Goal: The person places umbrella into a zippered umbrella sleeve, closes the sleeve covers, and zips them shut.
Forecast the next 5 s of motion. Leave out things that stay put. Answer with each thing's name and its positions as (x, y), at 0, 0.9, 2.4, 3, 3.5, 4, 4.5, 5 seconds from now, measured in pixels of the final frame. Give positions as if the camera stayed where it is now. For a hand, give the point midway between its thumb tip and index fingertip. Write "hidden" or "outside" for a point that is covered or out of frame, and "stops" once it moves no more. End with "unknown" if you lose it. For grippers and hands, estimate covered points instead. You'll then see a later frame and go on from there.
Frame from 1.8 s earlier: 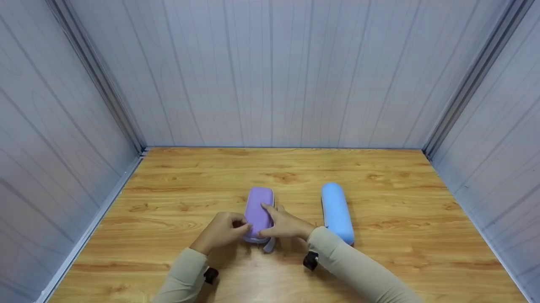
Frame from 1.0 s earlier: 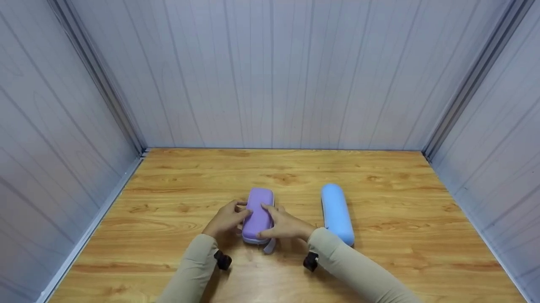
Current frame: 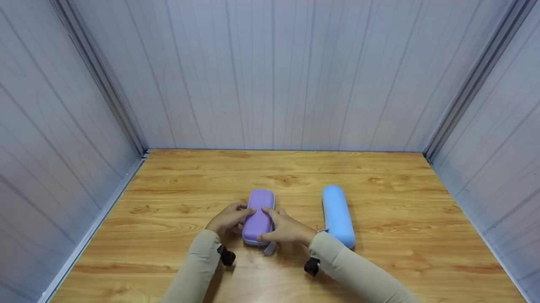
right hand: (258, 221) (253, 239) (262, 242) (268, 240) (267, 239) (270, 237) stops

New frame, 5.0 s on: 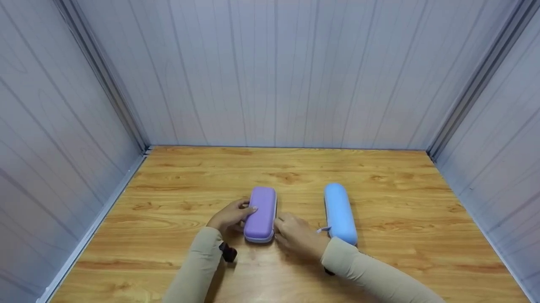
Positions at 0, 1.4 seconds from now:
right hand: (273, 231) (291, 219)

